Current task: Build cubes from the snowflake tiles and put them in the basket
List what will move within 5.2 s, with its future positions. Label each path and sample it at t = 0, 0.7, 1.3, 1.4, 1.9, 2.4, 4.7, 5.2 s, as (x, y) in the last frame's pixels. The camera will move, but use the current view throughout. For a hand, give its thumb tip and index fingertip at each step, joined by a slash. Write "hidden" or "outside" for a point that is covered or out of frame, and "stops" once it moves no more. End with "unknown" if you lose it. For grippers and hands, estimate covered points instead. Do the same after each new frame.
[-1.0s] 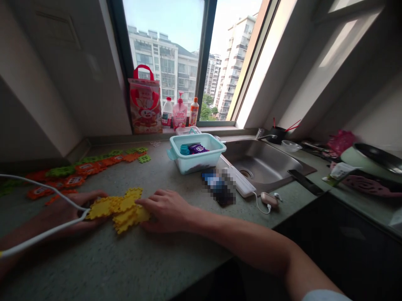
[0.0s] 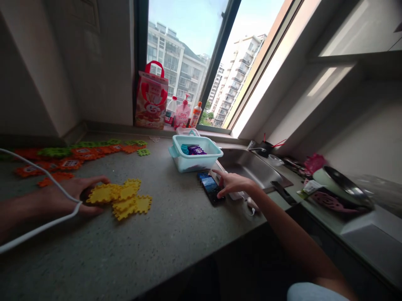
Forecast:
yellow snowflake tiles: (121, 199) (120, 199) (125, 198) (126, 198) (126, 198) (125, 200) (131, 203) (124, 200)
left hand: (101, 203)/(107, 185) (110, 204)/(109, 188) (122, 207)/(120, 191) (121, 207)/(120, 191) (122, 207)/(121, 190) (121, 209)/(117, 193) unknown
right hand: (217, 198)/(211, 170) (133, 227)/(132, 186) (141, 213)/(138, 192) (140, 215)/(139, 195) (141, 213)/(143, 199) (142, 212)/(145, 202) (136, 188)/(137, 178) (128, 193)/(131, 186)

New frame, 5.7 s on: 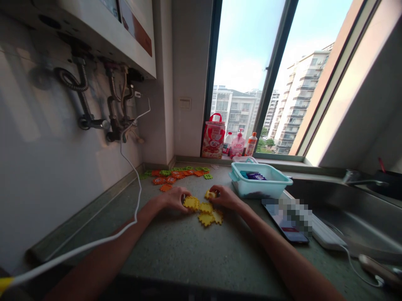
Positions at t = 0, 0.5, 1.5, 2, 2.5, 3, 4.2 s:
yellow snowflake tiles: (202, 207) (201, 208) (198, 203) (195, 204) stops
left hand: (189, 214)/(190, 202) (186, 212)/(189, 199) (192, 208)/(191, 197) (190, 212)/(189, 200) (187, 213)/(182, 211) (185, 213)/(180, 211) (187, 211)/(187, 203)
right hand: (210, 199)/(209, 194) (208, 208)/(205, 200) (213, 202)/(212, 194) (207, 204)/(206, 204) (204, 205)/(201, 207) (214, 199)/(212, 196) (197, 206)/(193, 197)

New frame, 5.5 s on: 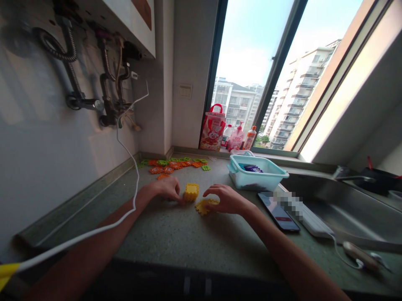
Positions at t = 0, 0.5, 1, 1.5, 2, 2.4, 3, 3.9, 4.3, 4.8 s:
yellow snowflake tiles: (191, 192) (192, 192) (191, 189) (192, 191) (191, 189) (191, 191) (191, 191) (189, 192) (254, 155) (259, 165)
left hand: (182, 204)/(174, 201) (182, 206)/(180, 192) (190, 203)/(193, 184) (188, 207)/(193, 183) (188, 202)/(191, 189) (183, 205)/(179, 197) (180, 205)/(176, 201) (175, 197)/(173, 197) stops
right hand: (205, 206)/(203, 198) (208, 208)/(206, 200) (192, 191)/(196, 183) (216, 211)/(213, 198) (197, 187)/(195, 177) (201, 196)/(203, 192) (201, 198)/(199, 184) (192, 199)/(183, 189) (254, 160)/(249, 153) (262, 171)/(254, 165)

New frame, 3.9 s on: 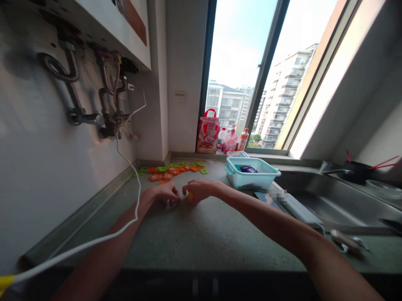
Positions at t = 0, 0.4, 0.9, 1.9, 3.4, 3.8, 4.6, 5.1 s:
yellow snowflake tiles: (191, 196) (249, 157) (254, 166) (258, 166) stops
orange snowflake tiles: (168, 174) (168, 174) (168, 174) (168, 174) (165, 178) (165, 177) (168, 182) (169, 183)
left hand: (178, 203)/(175, 203) (179, 203)/(175, 203) (180, 203)/(175, 202) (180, 194)/(176, 198) (155, 173)/(153, 171) (150, 174)/(151, 174) (156, 174)/(159, 176) (160, 184)/(163, 185)
right hand: (194, 203)/(184, 194) (249, 162)/(244, 155) (257, 171)/(249, 165) (212, 193)/(204, 185) (203, 208)/(198, 198) stops

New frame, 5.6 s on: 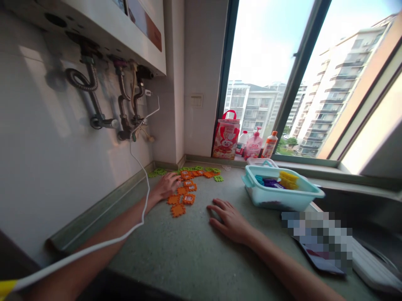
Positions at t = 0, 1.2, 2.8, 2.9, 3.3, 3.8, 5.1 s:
blue snowflake tile: hidden (177, 180) (259, 178) stops
left hand: (179, 182)/(182, 179) (173, 181)/(172, 181) (250, 164)/(248, 165) (242, 160)/(240, 161) (176, 177)/(176, 178) (185, 189)/(190, 176) (188, 179)/(195, 175)

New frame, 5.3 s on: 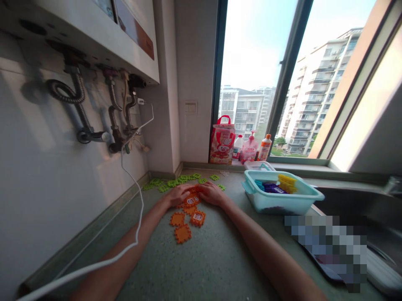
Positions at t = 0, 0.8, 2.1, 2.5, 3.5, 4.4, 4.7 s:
orange snowflake tiles: (191, 206) (202, 227) (199, 230) (202, 228) (201, 230) (202, 234) (203, 235)
green snowflake tile: (202, 181) (214, 198) (216, 179) stops
left hand: (190, 194)/(196, 188) (200, 192)/(206, 191) (198, 205)/(201, 198) (195, 203)/(199, 198) (189, 208)/(198, 205) (199, 209)/(200, 205) (198, 209)/(200, 206)
right hand: (200, 194)/(194, 189) (220, 220)/(216, 206) (209, 205)/(207, 199) (225, 219)/(217, 210) (231, 216)/(228, 212) (218, 210)/(216, 208) (220, 211)/(220, 210)

